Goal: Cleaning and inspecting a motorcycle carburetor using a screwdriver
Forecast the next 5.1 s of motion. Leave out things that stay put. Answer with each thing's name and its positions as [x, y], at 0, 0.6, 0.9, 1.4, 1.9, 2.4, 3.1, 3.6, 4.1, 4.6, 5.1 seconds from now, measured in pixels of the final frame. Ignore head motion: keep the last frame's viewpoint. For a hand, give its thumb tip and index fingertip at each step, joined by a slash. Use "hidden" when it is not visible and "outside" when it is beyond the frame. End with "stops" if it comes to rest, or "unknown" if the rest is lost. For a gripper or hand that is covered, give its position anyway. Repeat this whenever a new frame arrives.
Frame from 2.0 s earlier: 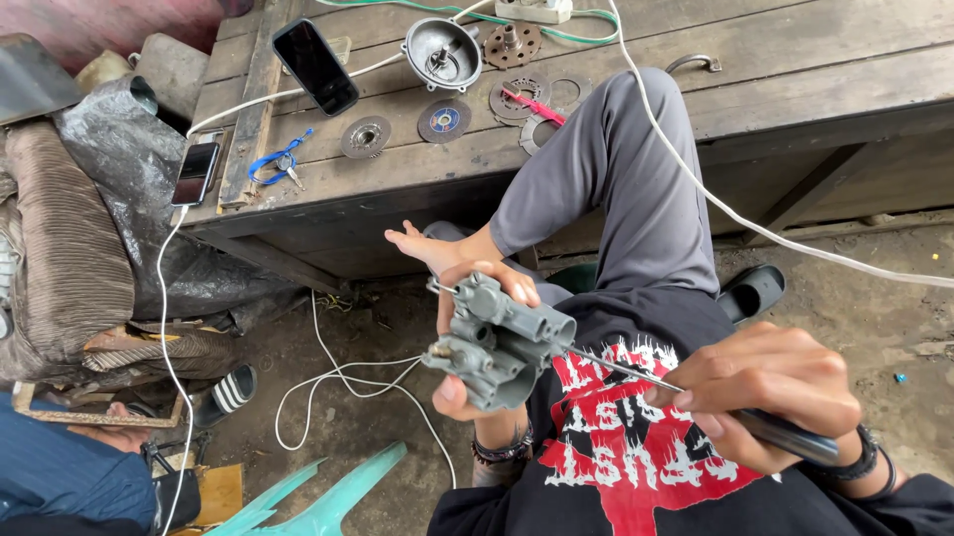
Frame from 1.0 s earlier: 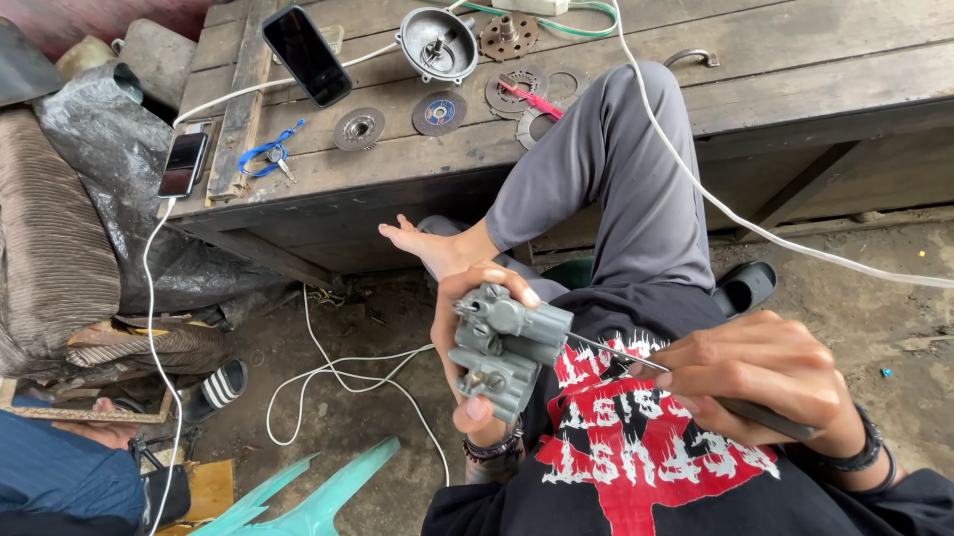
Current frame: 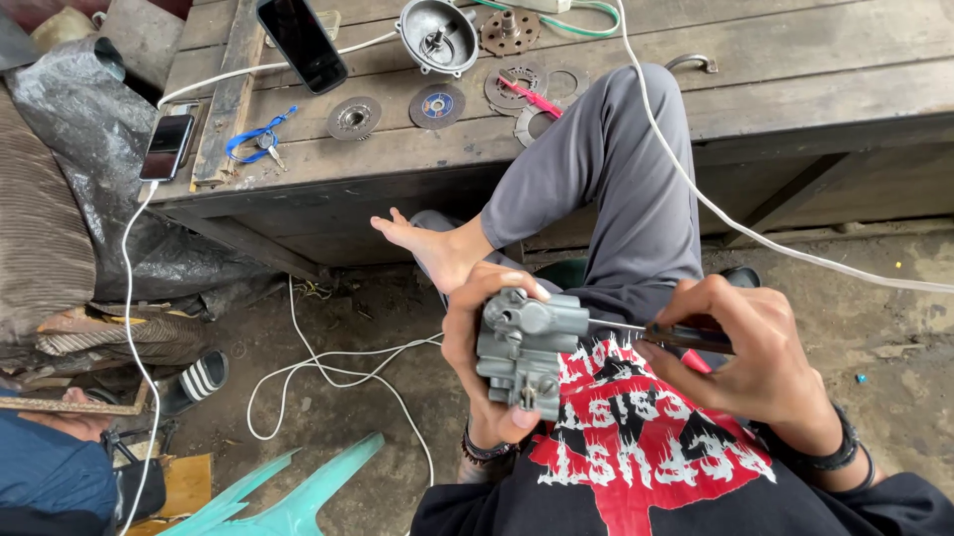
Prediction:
gray metal carburetor: [528, 348] [485, 349] [494, 352] [531, 353] [494, 352] [486, 349] [467, 328] [529, 337] [512, 326] [533, 314] [541, 312]
dark-handled screwdriver: [656, 332] [733, 357] [688, 374] [652, 366] [690, 360] [690, 359] [693, 371] [666, 349] [641, 358] [682, 386] [769, 387]
left hand: [530, 406]/[518, 282] [456, 405]/[464, 292] [462, 405]/[475, 290] [520, 404]/[524, 286] [473, 401]/[478, 289] [436, 398]/[464, 289] [403, 348]/[461, 259] [491, 374]/[524, 264] [461, 350]/[495, 260] [481, 323]/[545, 250] [483, 312]/[549, 244]
right hand: [638, 346]/[670, 321] [751, 352]/[754, 353] [691, 378]/[710, 363] [631, 378]/[660, 354] [677, 367]/[712, 358] [680, 357]/[718, 354] [678, 373]/[717, 360] [644, 358]/[689, 357] [618, 367]/[643, 347] [670, 410]/[669, 373] [841, 442]/[783, 377]

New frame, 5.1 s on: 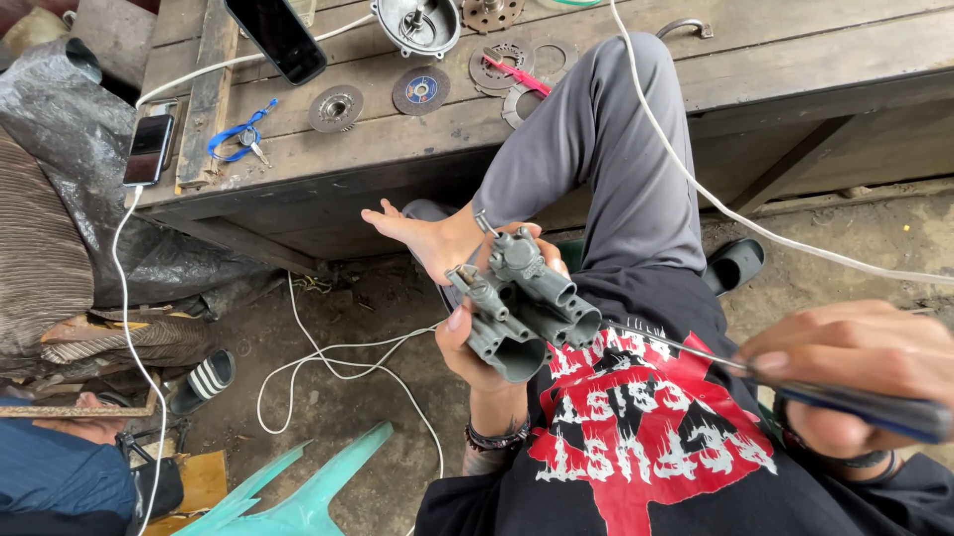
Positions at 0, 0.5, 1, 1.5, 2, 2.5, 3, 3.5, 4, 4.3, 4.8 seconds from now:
gray metal carburetor: [523, 305] [544, 304] [532, 303] [495, 308] [503, 318] [561, 310] [588, 311] [589, 311] [496, 313] [492, 325] [519, 338]
dark-handled screwdriver: [760, 375] [703, 376] [657, 402] [751, 434] [713, 411] [715, 340] [727, 335] [725, 333] [765, 382] [751, 385] [689, 383]
left hand: [462, 310]/[529, 233] [500, 322]/[545, 238] [491, 327]/[523, 235] [448, 278]/[499, 244] [450, 286]/[511, 258] [493, 275]/[582, 250] [507, 259]/[606, 228] [502, 262]/[602, 227] [429, 307]/[504, 242] [425, 339]/[480, 255] [463, 362]/[509, 270]
right hand: [835, 433]/[776, 363] [722, 414]/[700, 362] [653, 449]/[654, 413] [884, 525]/[781, 446] [813, 477]/[748, 420] [640, 410]/[643, 318] [638, 369]/[638, 343] [636, 352]/[631, 333] [911, 444]/[753, 354] [879, 455]/[756, 374] [698, 422]/[638, 365]

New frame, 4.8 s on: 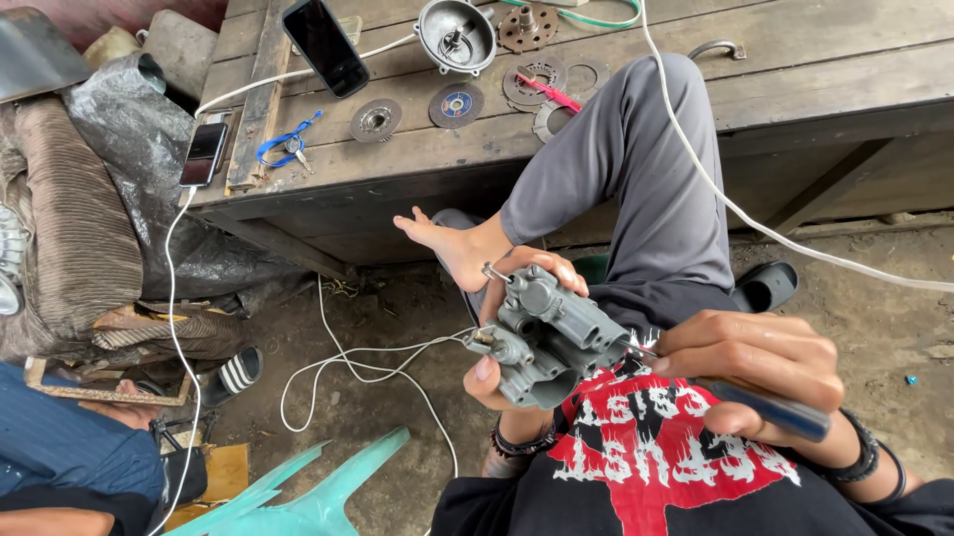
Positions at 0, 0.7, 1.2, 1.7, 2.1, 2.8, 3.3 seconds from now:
gray metal carburetor: [546, 337] [553, 339] [566, 348] [513, 344] [535, 351] [531, 342] [523, 343]
dark-handled screwdriver: [713, 387] [778, 400] [725, 390] [757, 376] [727, 387] [718, 396] [724, 399]
left hand: [492, 356]/[538, 272] [505, 363]/[554, 278] [532, 391]/[561, 286] [466, 387]/[502, 294] [494, 390]/[522, 289] [485, 388]/[517, 288] [479, 380]/[513, 291]
right hand: [720, 423]/[662, 370] [876, 473]/[759, 404] [750, 433]/[675, 372] [875, 416]/[730, 371] [749, 421]/[690, 382] [758, 415]/[702, 400] [810, 431]/[699, 413]

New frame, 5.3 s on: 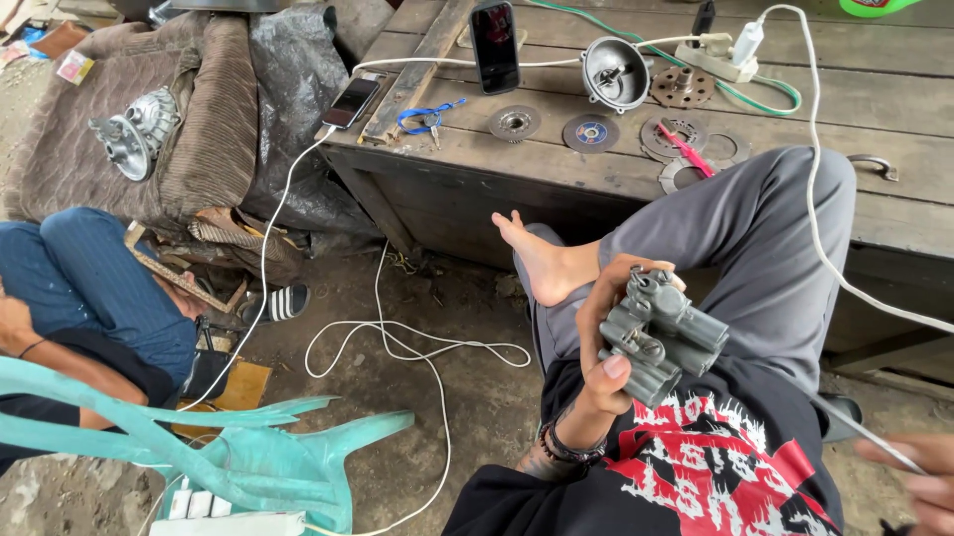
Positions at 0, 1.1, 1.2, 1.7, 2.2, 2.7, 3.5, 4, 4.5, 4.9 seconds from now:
gray metal carburetor: [660, 335] [686, 347] [686, 350] [727, 377] [692, 349] [736, 386] [695, 366] [715, 373] [732, 376] [711, 368]
dark-handled screwdriver: [879, 442] [920, 491] [908, 483] [853, 462] [896, 466] [879, 458] [877, 445] [866, 454] [874, 430] [939, 437]
left hand: [626, 356]/[664, 277] [650, 359]/[693, 294] [649, 360]/[695, 298] [703, 402]/[736, 321] [674, 373]/[695, 293] [713, 409]/[740, 328] [665, 385]/[704, 308] [694, 399]/[718, 314] [718, 407]/[735, 319] [685, 401]/[708, 311]
right hand: [890, 481]/[835, 449] [931, 522]/[880, 492] [945, 529]/[875, 480] [826, 454]/[781, 423] [924, 495]/[861, 453] [866, 460]/[804, 423] [872, 462]/[878, 431] [852, 471]/[865, 435] [915, 457]/[822, 411] outside/[912, 439]

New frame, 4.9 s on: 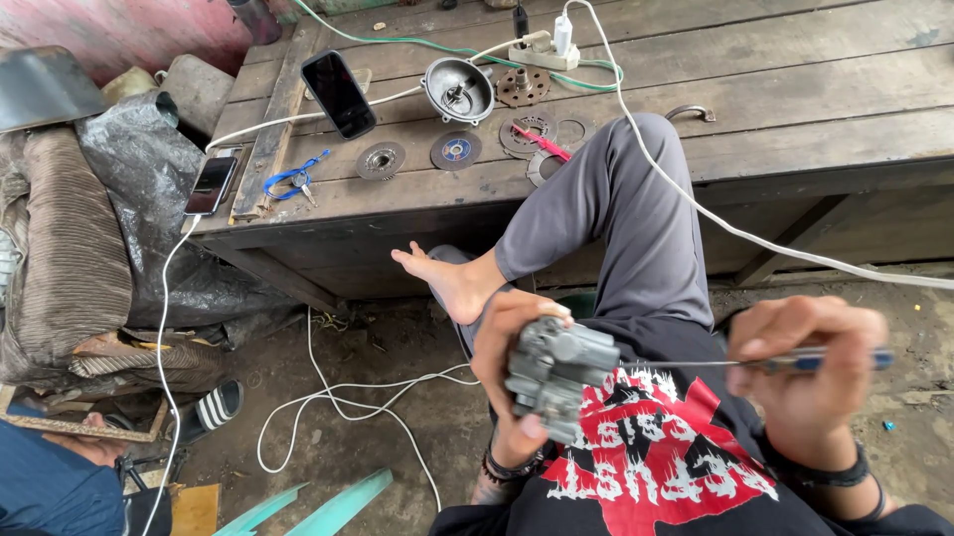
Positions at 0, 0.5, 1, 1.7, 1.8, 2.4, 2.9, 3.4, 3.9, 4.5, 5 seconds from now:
gray metal carburetor: [560, 374] [549, 379] [579, 395] [600, 395] [604, 392] [607, 392] [609, 400] [616, 396] [611, 387] [611, 392] [604, 379]
dark-handled screwdriver: [760, 362] [753, 391] [720, 374] [813, 451] [815, 456] [802, 463] [813, 440] [807, 454] [808, 434] [815, 419] [802, 435]
left hand: [537, 419]/[552, 317] [522, 416]/[546, 322] [567, 450]/[577, 337] [610, 457]/[603, 362] [617, 458]/[608, 362] [621, 458]/[609, 367] [615, 459]/[611, 371] [628, 446]/[620, 364] [631, 435]/[627, 352] [630, 447]/[633, 355] [624, 426]/[615, 342]
right hand: [859, 341]/[751, 365] [829, 414]/[756, 382] [745, 367]/[697, 372] [798, 448]/[848, 473] [794, 454]/[840, 473] [878, 502]/[817, 474] [836, 456]/[834, 444] [850, 473]/[820, 456] [879, 465]/[823, 437] [807, 415]/[823, 419] [909, 496]/[784, 448]

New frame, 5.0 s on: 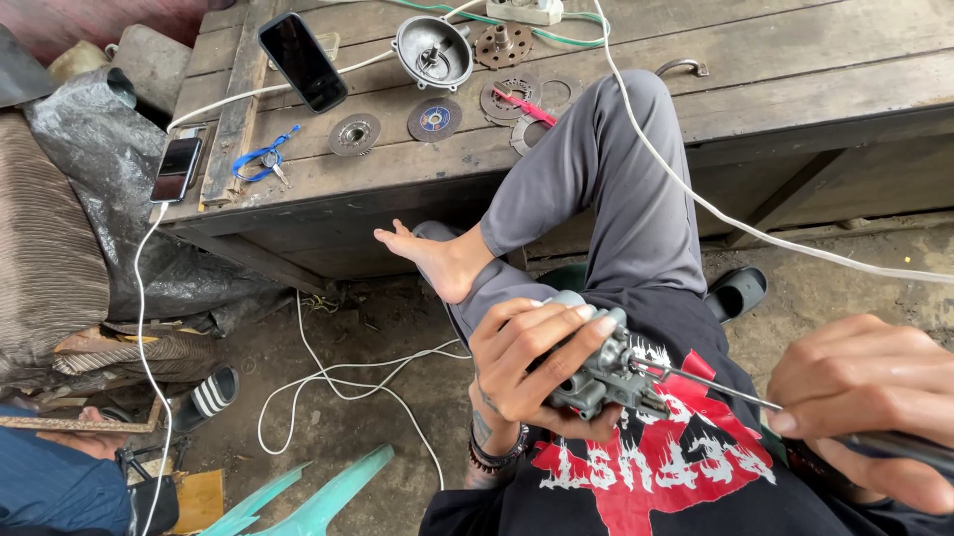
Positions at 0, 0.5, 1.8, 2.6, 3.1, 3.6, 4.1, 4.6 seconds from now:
gray metal carburetor: [596, 363] [625, 383] [559, 371] [567, 368] [561, 367] [534, 358] [566, 374] [564, 338]
dark-handled screwdriver: [808, 417] [770, 314] [808, 358] [721, 395] [740, 385] [768, 378] [703, 385] [690, 384]
left hand: [619, 413]/[607, 324] [639, 438]/[645, 349] [555, 433]/[545, 313] [539, 411]/[552, 302] [534, 412]/[548, 303] [497, 409]/[519, 294] [538, 419]/[554, 310] [537, 365]/[560, 278]
right hand: [928, 485]/[787, 427] [825, 212]/[772, 325] [896, 382]/[798, 368] [686, 393]/[658, 373] [741, 397]/[715, 373] [762, 387]/[770, 367] [675, 390]/[680, 374] [641, 368]/[662, 364]

